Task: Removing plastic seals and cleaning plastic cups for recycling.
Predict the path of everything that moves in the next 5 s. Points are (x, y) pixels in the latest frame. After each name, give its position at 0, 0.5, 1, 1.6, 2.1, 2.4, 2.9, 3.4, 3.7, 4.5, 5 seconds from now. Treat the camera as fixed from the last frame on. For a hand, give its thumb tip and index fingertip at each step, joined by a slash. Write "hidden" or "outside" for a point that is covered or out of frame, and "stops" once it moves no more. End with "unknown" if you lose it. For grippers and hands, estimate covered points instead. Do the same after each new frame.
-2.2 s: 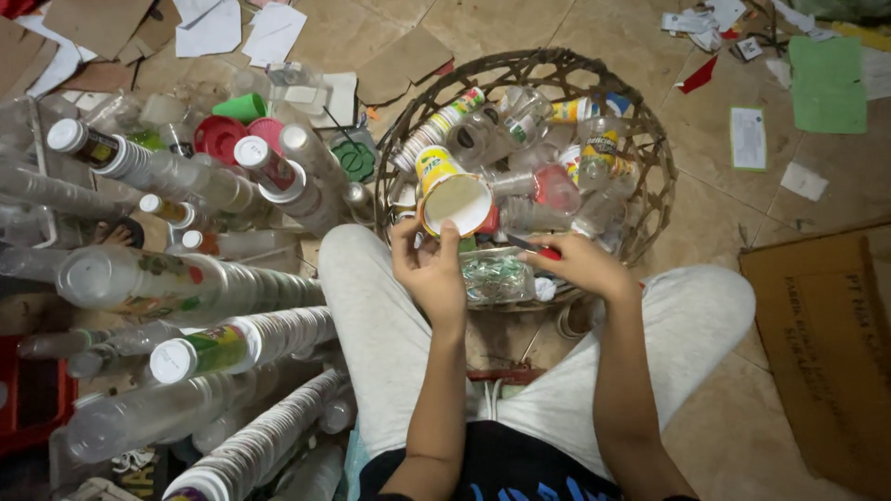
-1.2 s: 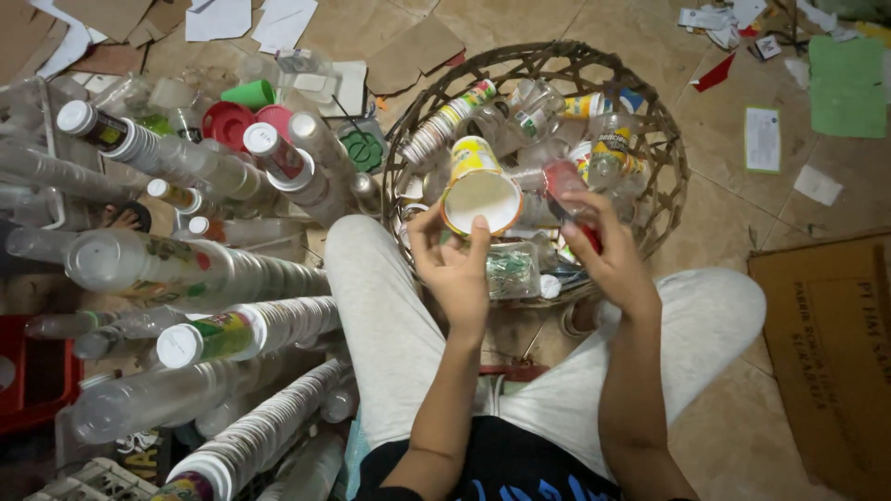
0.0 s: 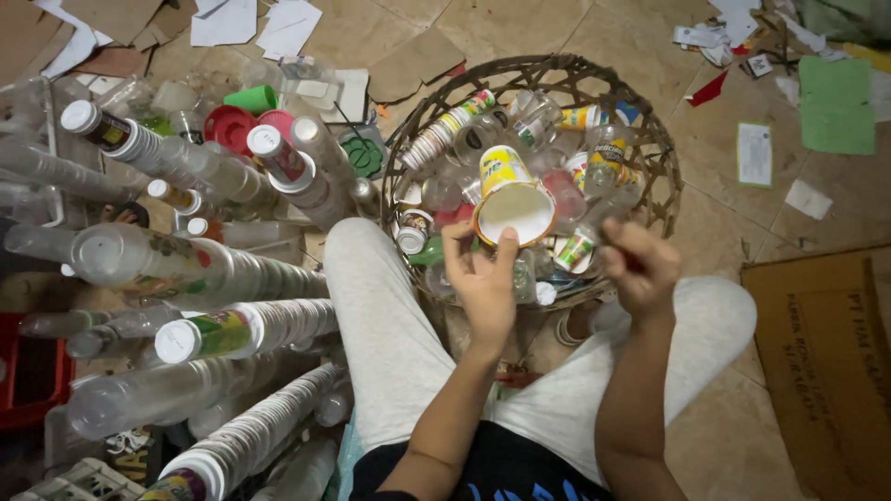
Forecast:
yellow and white plastic cup: (510, 199) (427, 180) (418, 166) (457, 187) (440, 169) (448, 160) (392, 179) (408, 200) (406, 197) (379, 183) (408, 174)
red-handled utility knife: (626, 256) (545, 240) (532, 256) (549, 192) (496, 273) (488, 271) (525, 255) (553, 255) (556, 256) (510, 288) (506, 291)
woven basket of plastic cups: (532, 178) (532, 178) (532, 178) (532, 178) (538, 179) (537, 173) (557, 165) (557, 159) (556, 161) (550, 164) (555, 154)
left hand: (509, 232)/(474, 230) (434, 204)/(400, 205) (413, 190)/(382, 184) (446, 209)/(424, 191) (427, 185)/(407, 170) (435, 175)/(416, 159) (373, 199)/(351, 183) (387, 218)/(367, 200) (386, 212)/(365, 195) (368, 193)/(349, 185) (397, 181)/(378, 170)
right hand: (598, 248)/(603, 228) (522, 239)/(517, 212) (493, 263)/(516, 256) (530, 225)/(534, 189) (480, 304)/(496, 272) (483, 296)/(493, 276) (520, 269)/(529, 259) (538, 271)/(552, 264) (540, 271)/(554, 263) (506, 306)/(510, 287) (496, 306)/(498, 282)

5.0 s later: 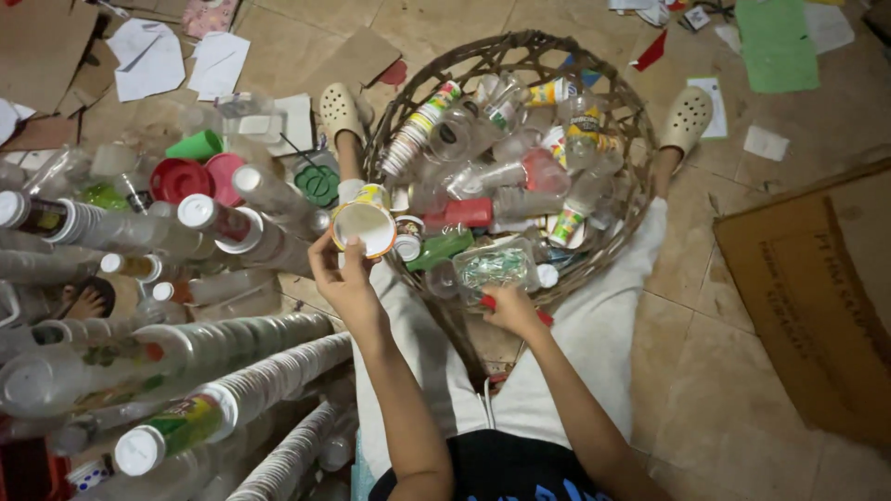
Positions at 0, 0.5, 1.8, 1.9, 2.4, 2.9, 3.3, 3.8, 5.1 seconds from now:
yellow and white plastic cup: (363, 224) (369, 222) (466, 238) (471, 237) (495, 222) (495, 219) (506, 222) (501, 225) (484, 233)
red-handled utility knife: (491, 302) (509, 277) (558, 307) (560, 304) (568, 304) (554, 302) (557, 299) (552, 298) hidden
woven basket of plastic cups: (512, 170) (512, 188) stops
left hand: (353, 235)/(331, 226) (358, 235)/(334, 225) (478, 285)/(443, 246) (468, 295)/(446, 253) (464, 265)/(472, 254) (500, 274)/(505, 253) (517, 267)/(521, 264) (510, 273)/(521, 268) (483, 282)/(499, 276)
right hand: (485, 319)/(482, 295) (489, 297)/(495, 268) (534, 309)/(536, 273) (541, 307)/(545, 268) (554, 306)/(558, 268) (536, 302)/(549, 272) (532, 291)/(541, 273) (527, 286)/(532, 278) (511, 291)/(511, 282)

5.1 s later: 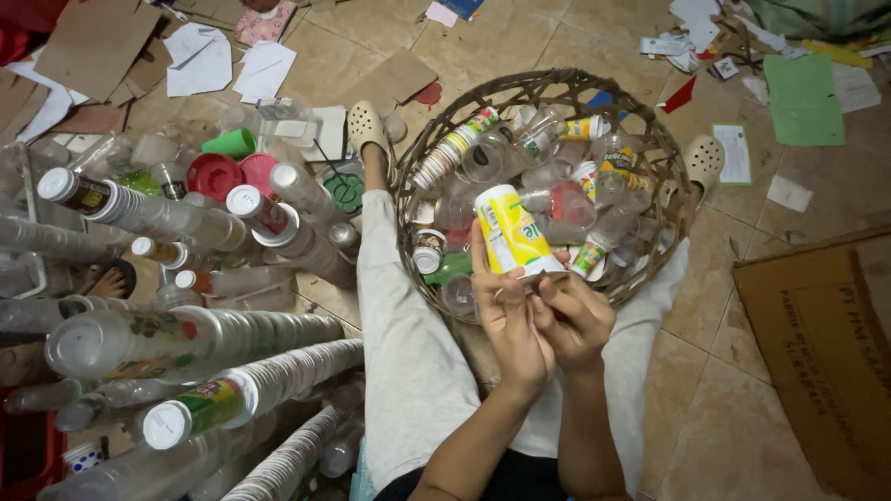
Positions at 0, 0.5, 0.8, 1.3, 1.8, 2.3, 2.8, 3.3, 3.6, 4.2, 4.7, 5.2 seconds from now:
yellow and white plastic cup: (514, 235) (502, 232) (503, 236) (494, 229) (500, 228) (509, 231) (496, 224) (517, 247) (533, 245) (468, 256) (454, 273) (457, 269)
red-handled utility knife: hidden hidden hidden hidden hidden hidden (551, 290) (564, 281) (583, 285) (533, 296) (502, 312) (516, 324)
left hand: (509, 282)/(523, 279) (507, 273)/(516, 260) (509, 272)/(509, 248) (476, 261)/(490, 266) (494, 266)/(507, 255) (486, 269)/(499, 244) (518, 253)/(501, 227) (533, 265)/(535, 242) (538, 279)/(487, 202) (447, 238)/(451, 217) (412, 245)/(431, 230) (408, 249)/(428, 216)
right hand: (533, 295)/(534, 287) (524, 284)/(525, 282) (552, 274)/(556, 256) (507, 280)/(510, 267) (515, 281)/(520, 268) (535, 279)/(537, 271) (530, 282)/(543, 261) (538, 267)/(568, 241) (570, 263)/(617, 234) (510, 293)/(528, 249) (492, 327)/(484, 314) (500, 330)/(491, 317)

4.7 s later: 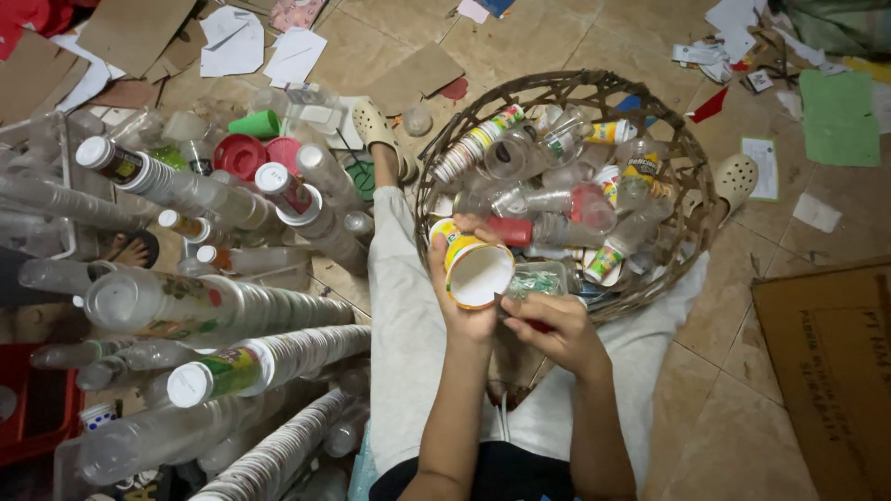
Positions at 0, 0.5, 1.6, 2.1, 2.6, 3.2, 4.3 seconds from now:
yellow and white plastic cup: (473, 267) (477, 263) (493, 282) (472, 278) (484, 275) (484, 272) (462, 263)
red-handled utility knife: (518, 309) (532, 321) (529, 312) (564, 305) (526, 305) (558, 292) (512, 311)
left hand: (434, 237)/(452, 223) (430, 240)/(452, 209) (446, 251)/(449, 234) (426, 252)/(432, 238) (443, 246)/(448, 233) (449, 242)/(451, 233) (406, 241)/(431, 220)
right hand: (507, 323)/(500, 309) (516, 326)/(507, 313) (525, 323)/(523, 317) (550, 316)/(560, 318) (520, 316)/(518, 308) (548, 299)/(552, 297) (501, 319)/(499, 314)

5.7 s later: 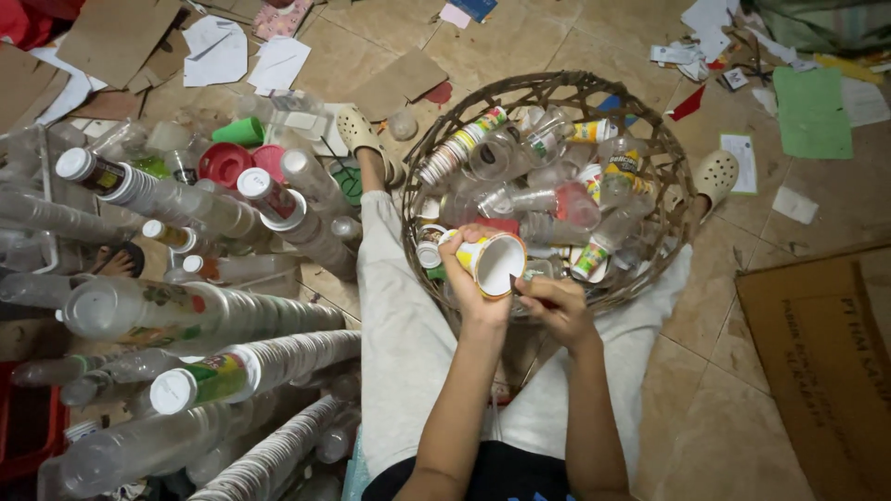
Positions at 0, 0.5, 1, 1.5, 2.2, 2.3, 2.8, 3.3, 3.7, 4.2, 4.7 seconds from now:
yellow and white plastic cup: (489, 262) (492, 259) (487, 261) (458, 270) (462, 271) (463, 269) (458, 263) (472, 253) (472, 255) (464, 267) (474, 272)
red-handled utility knife: (523, 289) (520, 284) (530, 288) (497, 283) (495, 292) (501, 287) (509, 270) (521, 255) (529, 263) (516, 291) (528, 289)
left hand: (457, 235)/(460, 235) (462, 233)/(467, 239) (456, 234)/(460, 242) (429, 241)/(434, 249) (433, 240)/(435, 246) (431, 239)/(436, 242) (423, 236)/(430, 239) (439, 231)/(452, 231) (438, 227)/(445, 228) (429, 240)/(439, 244) (447, 241)/(448, 241)
right hand: (520, 297)/(517, 290) (517, 294)/(517, 294) (522, 292)/(525, 297) (494, 293)/(498, 295) (494, 302)/(493, 296) (500, 301)/(500, 296) (508, 285)/(508, 272) (526, 268)/(525, 261) (533, 275)/(529, 256) (500, 297)/(502, 284) (509, 290)/(514, 286)

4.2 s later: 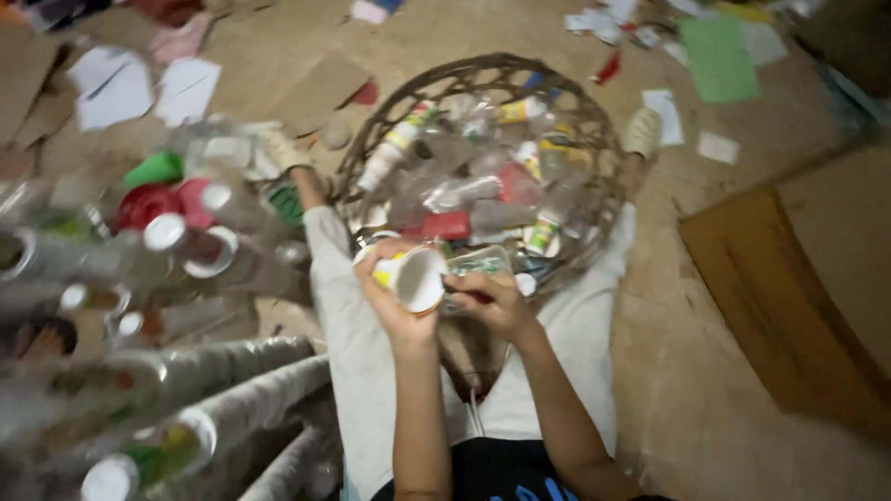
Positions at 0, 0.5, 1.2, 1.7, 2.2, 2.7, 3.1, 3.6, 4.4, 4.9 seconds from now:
yellow and white plastic cup: (409, 276) (420, 279) (398, 274) (403, 279) (408, 257) (422, 287) (440, 300) (441, 302) (451, 290) (453, 284)
red-handled utility knife: (468, 291) (480, 286) (498, 275) (504, 269) (523, 248) (497, 316) (502, 321) (498, 318) (503, 299) (496, 297)
left hand: (369, 253)/(380, 256) (387, 252)/(389, 251) (362, 247)/(365, 248) (360, 251)/(371, 247) (365, 242)/(381, 221) (379, 261)/(379, 245) (397, 274)/(394, 254) (401, 273)/(400, 260) (415, 259)/(416, 248) (418, 251)/(416, 244)
right hand: (452, 299)/(452, 286) (461, 291)/(466, 285) (483, 277)/(483, 271) (490, 280)/(500, 280) (505, 241)/(513, 205) (481, 339)/(471, 327) (490, 349)/(472, 335) (492, 348)/(470, 327) (499, 325)/(482, 304) (495, 329)/(481, 307)

